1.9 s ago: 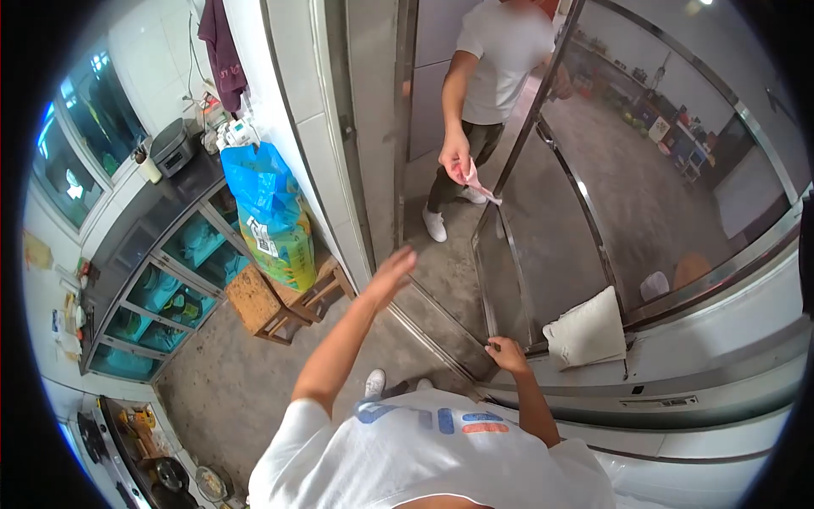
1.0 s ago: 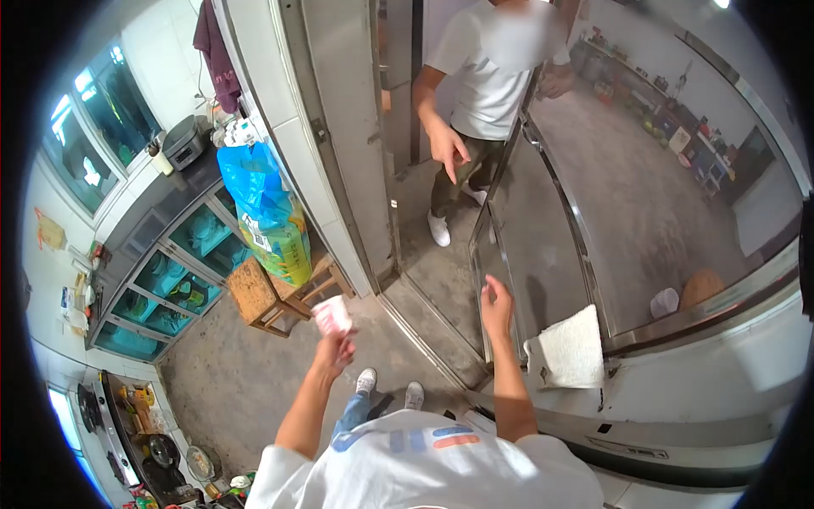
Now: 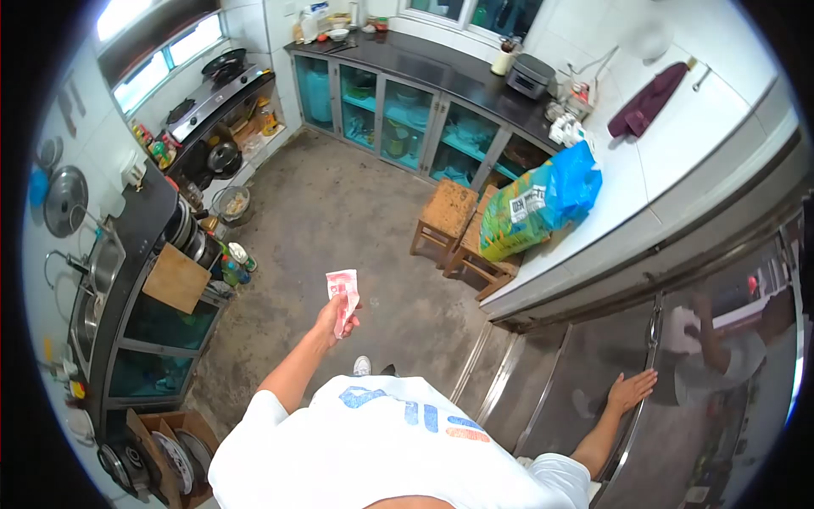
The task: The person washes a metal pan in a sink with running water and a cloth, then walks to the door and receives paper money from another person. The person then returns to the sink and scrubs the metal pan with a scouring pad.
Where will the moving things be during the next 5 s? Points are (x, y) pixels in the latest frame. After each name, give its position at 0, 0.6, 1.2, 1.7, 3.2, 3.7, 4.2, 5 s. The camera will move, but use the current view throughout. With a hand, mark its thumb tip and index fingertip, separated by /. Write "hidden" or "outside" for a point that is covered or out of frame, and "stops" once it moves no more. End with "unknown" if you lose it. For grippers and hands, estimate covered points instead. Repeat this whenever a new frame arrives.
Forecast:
pink banknote: (342, 296) (340, 279) (413, 265) (336, 315) (148, 277) (136, 278) hidden hidden
stainless steel door: (649, 375) (648, 353) (635, 328) (635, 328) hidden hidden hidden hidden
left hand: (343, 295)/(360, 306) (343, 280)/(353, 280) (406, 263)/(420, 267) (331, 305)/(348, 301) (167, 283)/(165, 279) (151, 284)/(153, 277) (221, 352)/(224, 355) (222, 361)/(222, 365)
right hand: (625, 377)/(655, 371) (624, 370)/(652, 364) (443, 252)/(439, 234) (356, 293)/(351, 283) (173, 276)/(166, 271) (158, 277)/(148, 275) (189, 273)/(182, 275) (209, 267)/(205, 268)

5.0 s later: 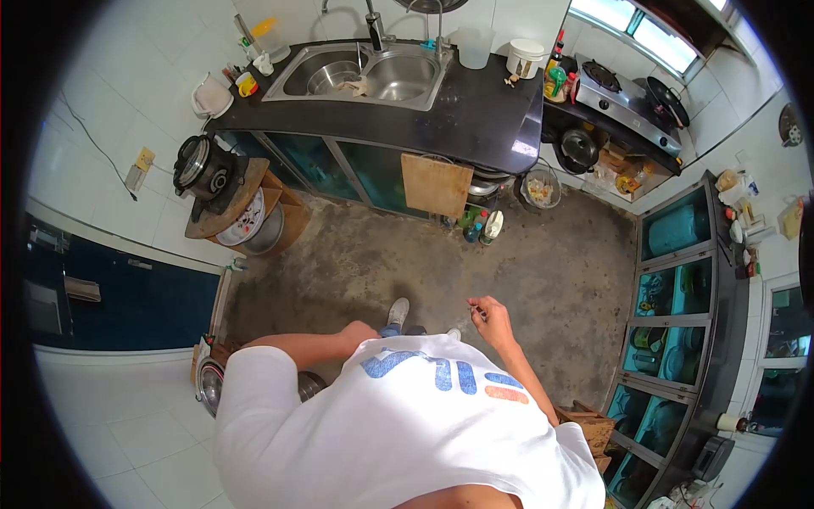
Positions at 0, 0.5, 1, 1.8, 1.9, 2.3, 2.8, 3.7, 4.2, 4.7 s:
round metal pan: (334, 79) (334, 79) (334, 79) (334, 79) (334, 79) (334, 79) (337, 83) (332, 63) (327, 59) (323, 54)
steel wool scouring pad: hidden hidden hidden (341, 71) (341, 71) (346, 78) (364, 57) (391, 33) (345, 51) (335, 54)
left hand: (374, 352)/(370, 347) (377, 353)/(375, 350) (336, 315)/(336, 313) (283, 200)/(284, 199) (270, 161)/(271, 163) (287, 88)/(288, 90) (312, 88)/(312, 94) (310, 62)/(310, 71) (305, 60)/(306, 69) (303, 56)/(306, 61)
right hand: (474, 312)/(471, 304) (487, 317)/(484, 308) (428, 262)/(422, 255) (346, 96)/(344, 93) (346, 79)/(344, 73) (350, 80)/(353, 72) (361, 57)/(367, 57) (397, 30)/(395, 33) (342, 53)/(350, 49) (333, 58)/(335, 55)

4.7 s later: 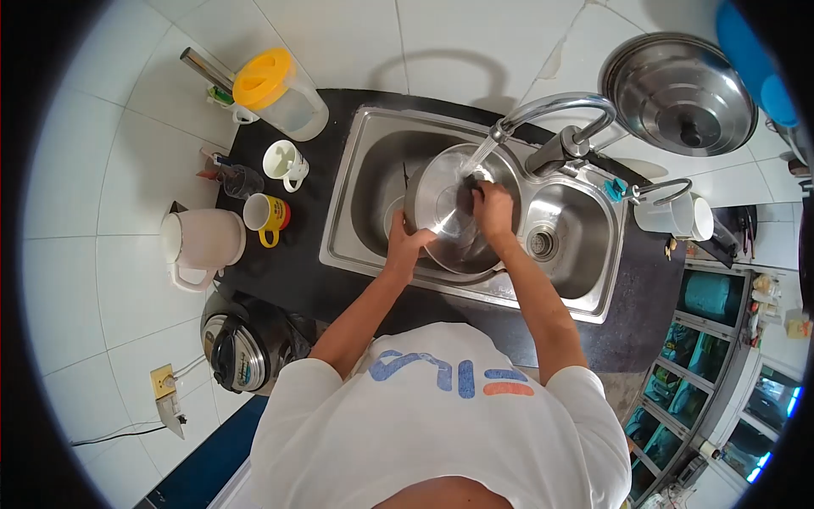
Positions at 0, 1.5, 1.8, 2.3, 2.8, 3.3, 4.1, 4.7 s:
round metal pan: (463, 207) (468, 200) (485, 223) (478, 228) (480, 232) (458, 218) stops
steel wool scouring pad: (472, 187) (453, 221) (436, 208) (439, 201) (442, 194) (464, 210) (452, 210) (471, 203)
left hand: (432, 232)/(419, 212) (429, 226)/(417, 204) (438, 240)/(434, 219) (432, 246)/(427, 224) (431, 250)/(433, 229) (418, 238)/(411, 223) (425, 246)/(411, 224) (426, 246)/(415, 231)
right hand: (470, 197)/(472, 187) (454, 225)/(459, 221) (438, 212)/(436, 209) (468, 185)/(469, 183) (441, 199)/(445, 196) (473, 224)/(472, 206) (441, 224)/(453, 194) (461, 215)/(482, 197)

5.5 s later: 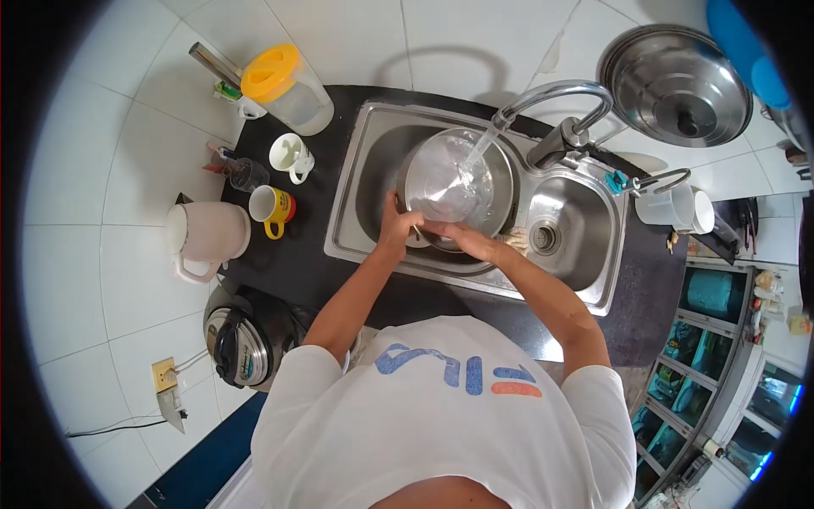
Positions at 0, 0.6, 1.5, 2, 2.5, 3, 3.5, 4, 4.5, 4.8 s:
round metal pan: (459, 190) (449, 171) (454, 172) (449, 174) (445, 174) (444, 178) (447, 182) (441, 180) (438, 183) (427, 187)
steel wool scouring pad: (460, 201) (449, 207) (437, 216) (443, 219) (452, 214) (459, 208) (467, 203) (434, 222) (469, 213) (534, 198)
left hand: (418, 218)/(409, 191) (403, 183)/(394, 156) (412, 181)/(401, 152) (410, 178)/(394, 156) (409, 157)/(387, 144) (424, 206)/(409, 197) (414, 201)/(405, 188) (410, 204)/(400, 191) (425, 208)/(403, 193) (412, 212)/(393, 201)
right hand: (438, 229)/(422, 222) (447, 243)/(443, 217) (433, 248)/(426, 218) (444, 247)/(434, 220) (445, 239)/(440, 233) (438, 250)/(425, 228) (473, 233)/(463, 211) (443, 245)/(429, 225) (474, 218)/(468, 215) (531, 199)/(542, 182)

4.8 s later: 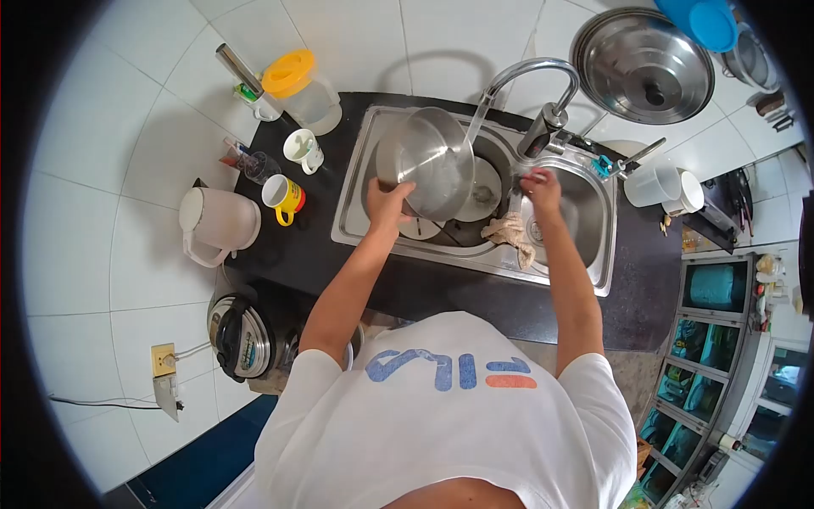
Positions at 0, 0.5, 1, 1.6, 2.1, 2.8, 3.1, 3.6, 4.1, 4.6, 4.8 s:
round metal pan: (426, 164) (460, 173) (447, 189) (471, 244) (539, 324) (556, 325) stops
steel wool scouring pad: (525, 182) (556, 159) (560, 194) (552, 207) (559, 327) (570, 329) (565, 331) (526, 342) (546, 353) (536, 300) (531, 312)
left hand: (413, 185)/(396, 180) (428, 200)/(434, 196) (427, 218)/(419, 219) (435, 280)/(446, 267) (499, 335)/(507, 330) (528, 328)/(516, 323) (527, 302)/(519, 289) (532, 295)/(532, 286) stops
right hand: (522, 182)/(532, 167) (558, 163)/(564, 134) (559, 191)/(565, 170) (568, 205)/(565, 186) (557, 329)/(557, 316) (571, 342)/(572, 337) (570, 340)/(564, 335) (526, 347)/(525, 344) (547, 362)/(544, 360) (530, 305)/(529, 301) (516, 328)/(514, 326)

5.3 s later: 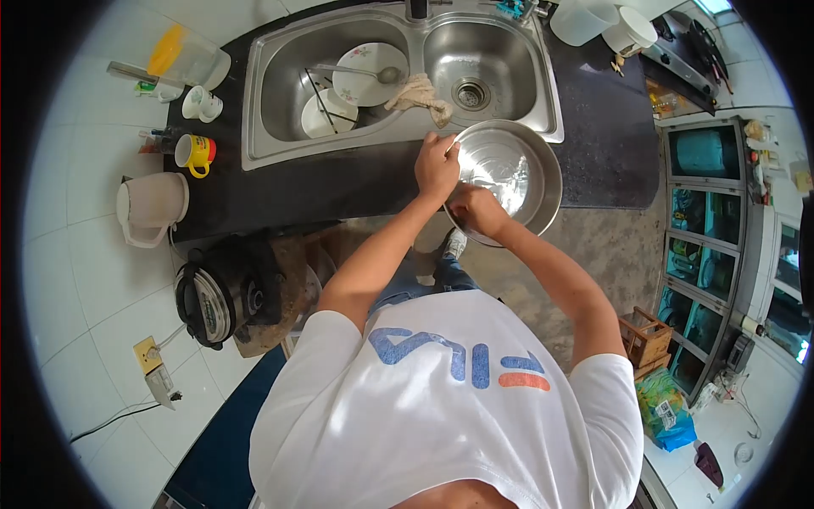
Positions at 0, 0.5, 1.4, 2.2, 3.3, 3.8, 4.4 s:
round metal pan: (501, 182) (504, 181) (521, 196) (518, 193) (513, 192) stops
steel wool scouring pad: (459, 210) (481, 198) (520, 177) hidden hidden hidden hidden
left hand: (457, 147)/(455, 138) (461, 143)/(458, 134) (470, 165)/(464, 151) (477, 150)/(478, 140) (484, 139)/(488, 131) (492, 120)/(491, 107) (464, 162)/(463, 150)
right hand: (462, 213)/(459, 213) (453, 182)/(451, 180) (517, 178)/(517, 167) (479, 179)/(483, 155) (469, 197)/(466, 178) (472, 186)/(466, 160) (480, 167)/(485, 155)

